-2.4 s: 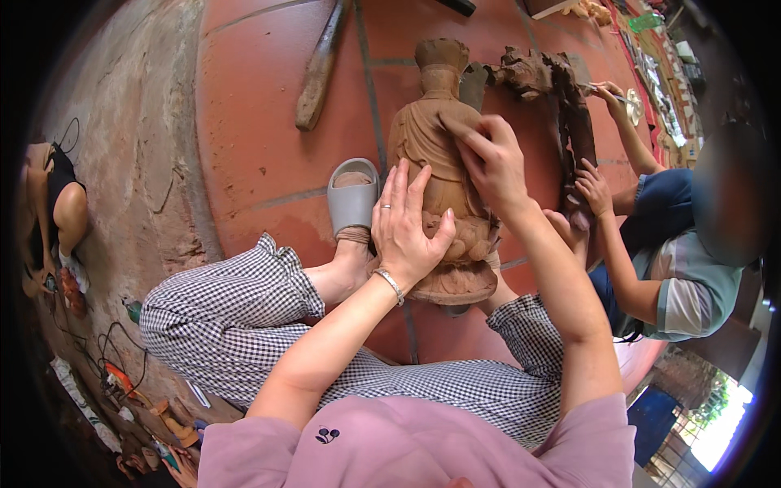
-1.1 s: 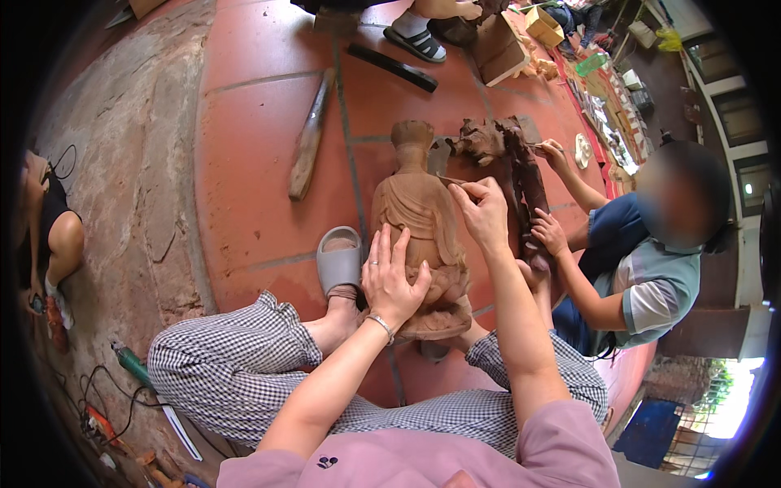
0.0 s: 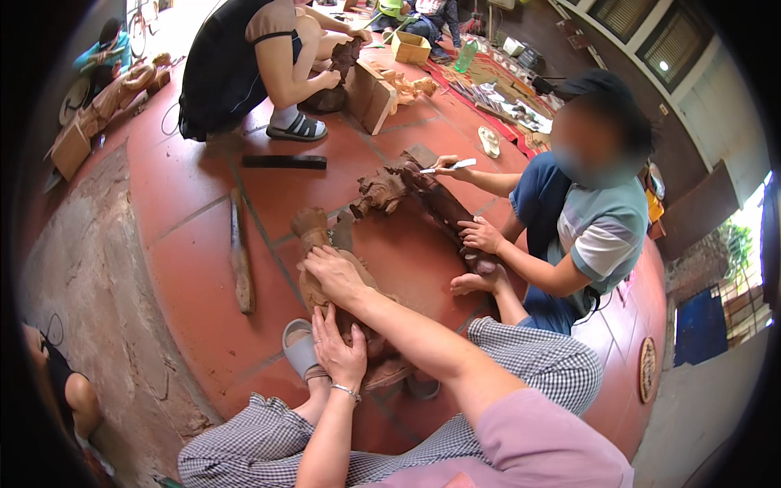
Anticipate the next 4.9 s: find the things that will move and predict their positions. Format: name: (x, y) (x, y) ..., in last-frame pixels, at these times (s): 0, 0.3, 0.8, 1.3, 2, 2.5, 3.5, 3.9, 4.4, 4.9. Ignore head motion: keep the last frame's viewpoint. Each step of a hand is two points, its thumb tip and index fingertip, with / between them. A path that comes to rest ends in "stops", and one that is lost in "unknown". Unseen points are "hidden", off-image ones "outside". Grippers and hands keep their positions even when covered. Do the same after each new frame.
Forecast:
small piece of brown sandpaper: (301, 266) (293, 274) (291, 279) (291, 285) hidden hidden (353, 273) (342, 260) (334, 260) (333, 251)
right hand: (317, 277)/(309, 268) (308, 283)/(302, 274) (297, 283)/(299, 281) (296, 287)/(297, 285) (288, 281)/(289, 279) (301, 272)/(298, 268) (358, 265)/(351, 256) (349, 265)/(342, 258) (339, 260)/(330, 255) (337, 253)/(331, 250)

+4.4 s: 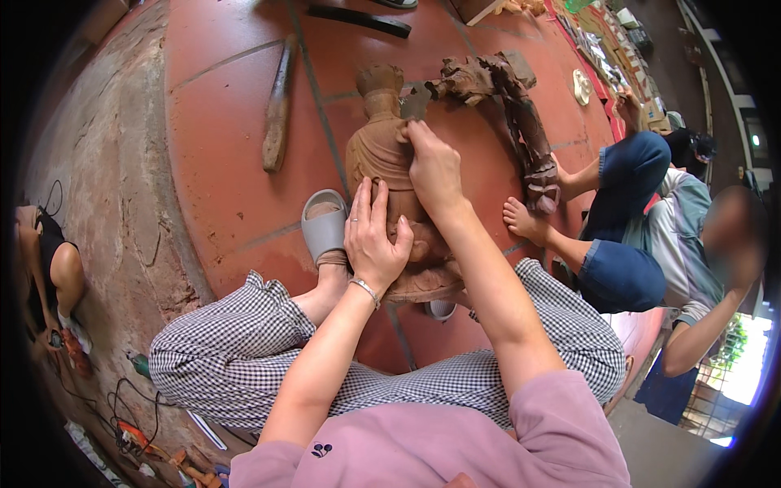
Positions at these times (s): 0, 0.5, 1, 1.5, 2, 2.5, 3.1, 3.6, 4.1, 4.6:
small piece of brown sandpaper: (405, 132) (405, 122) (353, 130) (350, 136) (356, 139) (358, 133) (392, 136) (368, 145) (356, 143) (355, 141)
right hand: (411, 134)/(401, 125) (410, 125)/(403, 120) (384, 127)/(369, 121) (376, 129)/(359, 126) (380, 133)/(362, 131) (386, 129)/(372, 123) (403, 138)/(391, 132) (383, 144)/(373, 137) (377, 145)/(363, 138) (379, 149)/(363, 138)

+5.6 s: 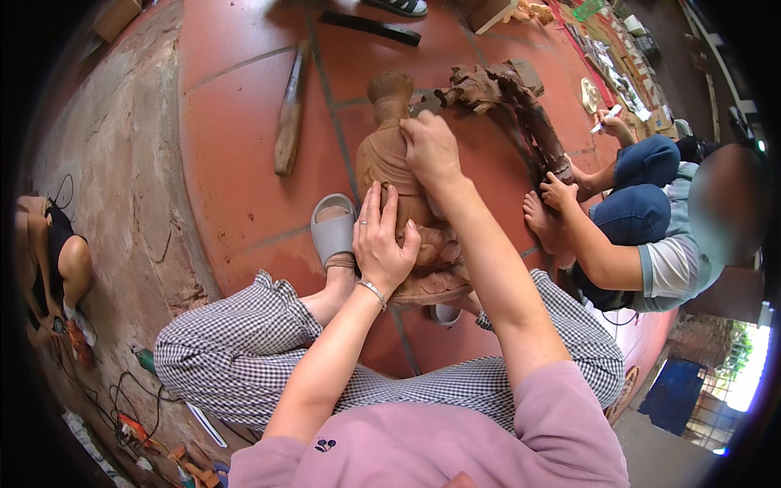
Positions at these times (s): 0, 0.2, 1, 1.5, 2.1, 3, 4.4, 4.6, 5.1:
small piece of brown sandpaper: (404, 124) (401, 137) (409, 138) (416, 125) (406, 116) (425, 135) (426, 159) (412, 123) (426, 158)
right hand: (407, 137)/(402, 126) (405, 151)/(398, 138) (409, 149)/(403, 139) (416, 132)/(416, 127) (408, 130)/(410, 134) (425, 136)/(425, 137) (428, 156)/(422, 146) (412, 128)/(410, 123) (427, 162)/(423, 149)

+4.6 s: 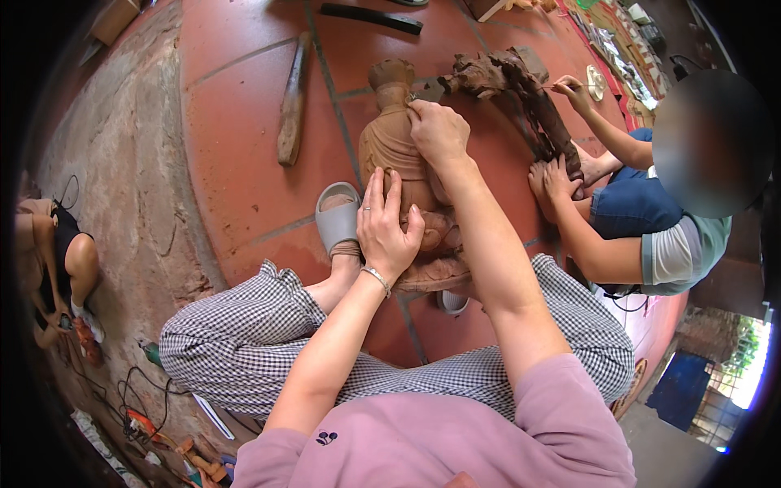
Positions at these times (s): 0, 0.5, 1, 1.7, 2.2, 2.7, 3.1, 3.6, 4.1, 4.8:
small piece of brown sandpaper: (411, 110) (427, 144) (422, 122) (457, 130) (382, 141) (373, 140) (391, 151) (415, 149) (420, 157) (365, 138)
right hand: (411, 114)/(409, 109) (428, 148)/(423, 135) (426, 129)/(419, 118) (467, 126)/(458, 114) (400, 149)/(381, 128) (399, 153)/(377, 138) (411, 164)/(390, 148) (428, 168)/(411, 152) (435, 170)/(416, 155) (379, 145)/(371, 137)

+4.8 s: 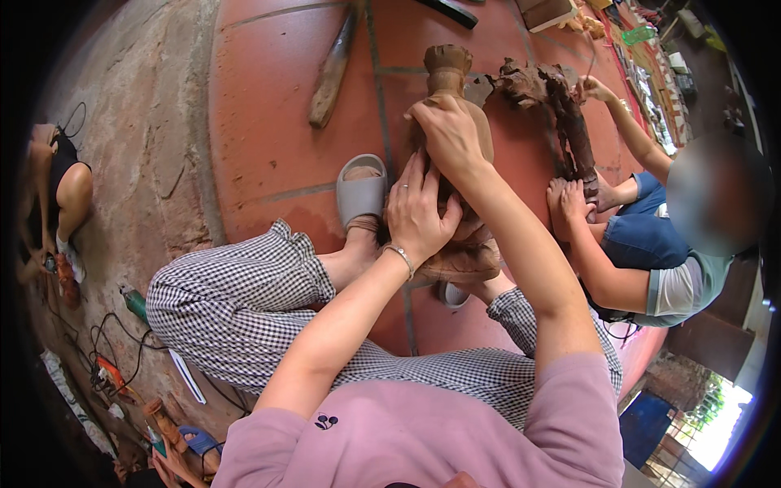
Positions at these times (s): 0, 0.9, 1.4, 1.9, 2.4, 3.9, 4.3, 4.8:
small piece of brown sandpaper: (410, 116) (411, 113) (428, 132) (462, 153) (462, 165) (423, 159) (440, 161) (437, 161)
left hand: (453, 197)/(437, 155) (455, 197)/(436, 158) (451, 197)/(433, 155) (449, 195)/(426, 152) (430, 181)/(403, 145) (417, 165)/(421, 159) (423, 159)/(446, 156) (420, 159)/(440, 155)
right hand: (422, 126)/(416, 116) (430, 130)/(422, 116) (441, 139)/(433, 127) (476, 167)/(464, 154) (478, 179)/(464, 160) (489, 172)/(487, 169) stops

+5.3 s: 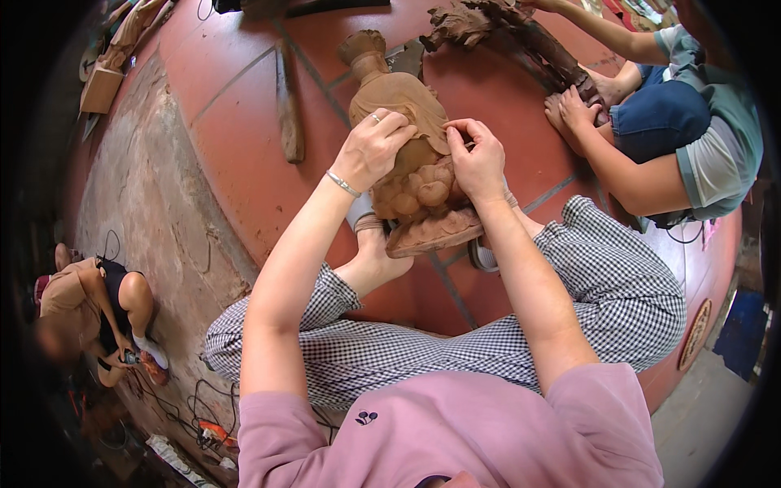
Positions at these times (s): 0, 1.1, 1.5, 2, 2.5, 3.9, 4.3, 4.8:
small piece of brown sandpaper: (412, 132) (422, 124) (391, 131) (364, 121) hidden (382, 121) (395, 118) (376, 115)
left hand: (392, 143)/(413, 129) (397, 134)/(411, 126) (381, 136)/(392, 125) (356, 127)/(365, 117) (365, 126)/(385, 114) (368, 127)/(379, 120) (377, 126)/(388, 119) (372, 119)/(368, 111)
right hand: (452, 129)/(451, 127) (458, 127)/(457, 128) (440, 131)/(439, 132) (433, 130)/(433, 132) (445, 128)/(443, 128) (452, 129)/(451, 128) stops

